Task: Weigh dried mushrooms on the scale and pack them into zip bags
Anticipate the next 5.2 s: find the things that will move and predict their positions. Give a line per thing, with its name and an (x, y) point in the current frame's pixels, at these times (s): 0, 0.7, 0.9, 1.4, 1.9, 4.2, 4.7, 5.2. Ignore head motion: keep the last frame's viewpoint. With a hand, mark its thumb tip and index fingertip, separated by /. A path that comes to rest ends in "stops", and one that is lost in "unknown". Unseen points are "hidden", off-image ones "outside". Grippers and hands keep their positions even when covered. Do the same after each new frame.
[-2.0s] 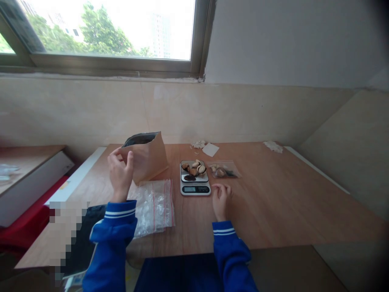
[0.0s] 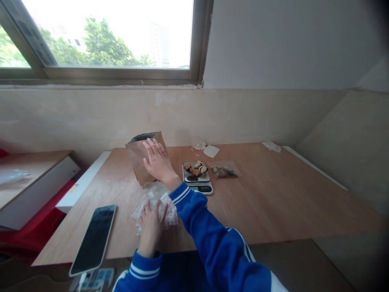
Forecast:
kraft paper pouch: (146, 159) (148, 164) (157, 173) (159, 178) (159, 178) (160, 177) stops
right hand: (147, 159)/(143, 148) (153, 162)/(148, 159) (158, 186)/(151, 188) (164, 196)/(156, 194) unknown

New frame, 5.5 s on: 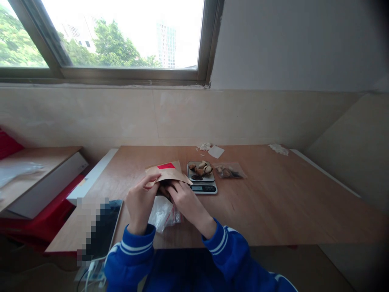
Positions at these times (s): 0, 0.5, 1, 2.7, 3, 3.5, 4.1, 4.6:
kraft paper pouch: (167, 175) (168, 179) (165, 167) (161, 154) stops
dark dried mushroom piece: (197, 178) (197, 178) (197, 178) (228, 185) (230, 184) (235, 184) stops
round brown dried mushroom: hidden (189, 192) (208, 184) hidden hidden (197, 173) stops
left hand: (158, 181)/(159, 175) (155, 180)/(157, 174) (151, 161)/(152, 157) (161, 189)/(163, 188) (161, 190)/(164, 190) stops
right hand: (171, 193)/(165, 189) (184, 193)/(185, 188) (211, 180)/(212, 177) (228, 185)/(227, 185) (224, 177)/(222, 173) (196, 176)/(194, 168) (199, 173)/(193, 167) (227, 189)/(222, 185)

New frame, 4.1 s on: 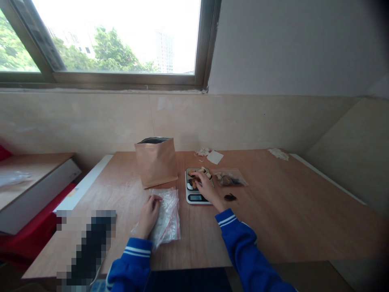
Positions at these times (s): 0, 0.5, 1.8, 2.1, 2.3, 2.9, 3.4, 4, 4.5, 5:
clear zip bag: hidden hidden hidden (159, 213) (163, 212) (178, 197) (176, 190) (184, 191) (189, 189) (195, 191)
handful of pale dried mushrooms: (207, 173) (207, 173) (207, 173) (207, 173) (207, 173) (207, 173) (205, 175) (201, 179) (193, 194) (193, 187)
left hand: (157, 201)/(161, 201) (158, 201)/(161, 201) (157, 204)/(157, 201) (167, 222)/(163, 222) (165, 211)/(163, 215) (169, 191)/(165, 193) (173, 186)/(169, 192) (182, 183)/(178, 189) (188, 185)/(183, 191) (201, 204)/(198, 208)
right hand: (197, 181)/(190, 175) (228, 198)/(222, 194) (230, 200)/(227, 200) (231, 200)/(229, 198) (218, 201)/(216, 199) (194, 202)/(188, 210) (209, 183)/(204, 172) (194, 178)/(193, 175) (186, 195)/(191, 201) (191, 177)/(188, 180)

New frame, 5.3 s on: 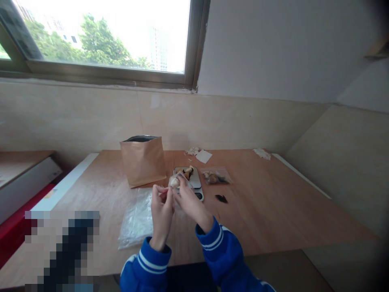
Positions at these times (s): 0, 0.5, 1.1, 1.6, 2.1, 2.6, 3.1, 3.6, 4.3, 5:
clear zip bag: (175, 190) (168, 195) (169, 195) (164, 194) (164, 195) (166, 193) (170, 193) (168, 194) (165, 190) (163, 191)
round brown dried mushroom: (182, 182) (182, 182) (182, 182) (182, 182) (184, 180) (192, 177) (181, 168) (169, 190) hidden hidden
handful of pale dried mushrooms: (174, 183) (165, 191) (167, 191) (163, 190) (163, 191) (165, 190) (169, 190) hidden hidden hidden
tan dried mushroom piece: (179, 172) (179, 172) (179, 172) (179, 172) (179, 172) (179, 172) hidden hidden (182, 169) (163, 184)
left hand: (173, 188)/(166, 195) (160, 184)/(152, 191) (161, 184)/(154, 191) (159, 184)/(152, 191) (159, 184)/(152, 191) (160, 183)/(153, 189) (164, 181)/(157, 187) (161, 182)/(156, 188) (160, 180)/(154, 186) (154, 182)/(150, 188)
right hand: (172, 191)/(173, 177) (194, 175)/(187, 166) (194, 171)/(194, 168) (190, 167)/(187, 167) (181, 181)/(185, 173) (191, 180)/(190, 174) (174, 168)/(177, 164) (175, 172)/(173, 166) (182, 171)/(181, 166) (174, 195)/(173, 186)

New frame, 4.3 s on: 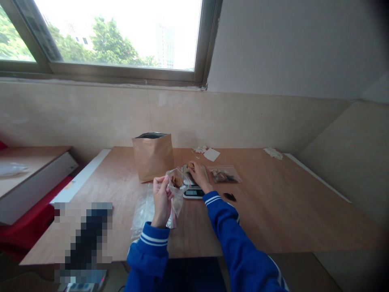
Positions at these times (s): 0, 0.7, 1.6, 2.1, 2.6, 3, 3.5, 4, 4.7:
clear zip bag: (176, 186) (173, 186) (191, 188) (190, 194) (192, 198) (193, 200) (197, 201) (194, 202) (196, 199)
tan dried mushroom piece: (190, 166) (173, 179) hidden hidden hidden hidden hidden hidden hidden
left hand: (171, 176)/(165, 182) (165, 177)/(161, 183) (170, 184)/(165, 177) (181, 187)/(179, 183) unknown
right hand: (190, 168)/(189, 163) (184, 190)/(182, 182) (197, 184)/(200, 182) (208, 185)/(192, 187) (205, 187)/(202, 187) (206, 191)/(203, 188) (217, 191)/(211, 190) (212, 191)/(211, 194) (216, 188)/(211, 186)

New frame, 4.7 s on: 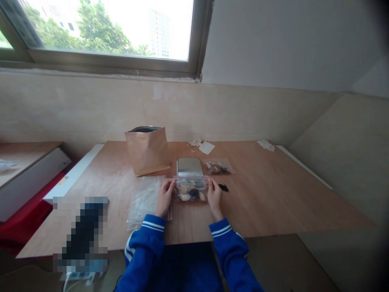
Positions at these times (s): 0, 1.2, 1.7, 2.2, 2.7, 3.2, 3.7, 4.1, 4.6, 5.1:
left hand: (175, 181)/(177, 182) (177, 183)/(177, 183) (177, 183)/(176, 184) (178, 184)/(178, 184) (178, 184)/(178, 184) (178, 185)/(178, 185) (180, 186)/(180, 186) stops
right hand: (210, 179)/(205, 178) (206, 183)/(205, 182) (207, 182)/(206, 181) (205, 183)/(204, 181) (203, 183)/(202, 182) (203, 184)/(202, 182) (200, 185)/(198, 184) (199, 185)/(199, 184) (200, 185)/(200, 184) (197, 186)/(196, 186)

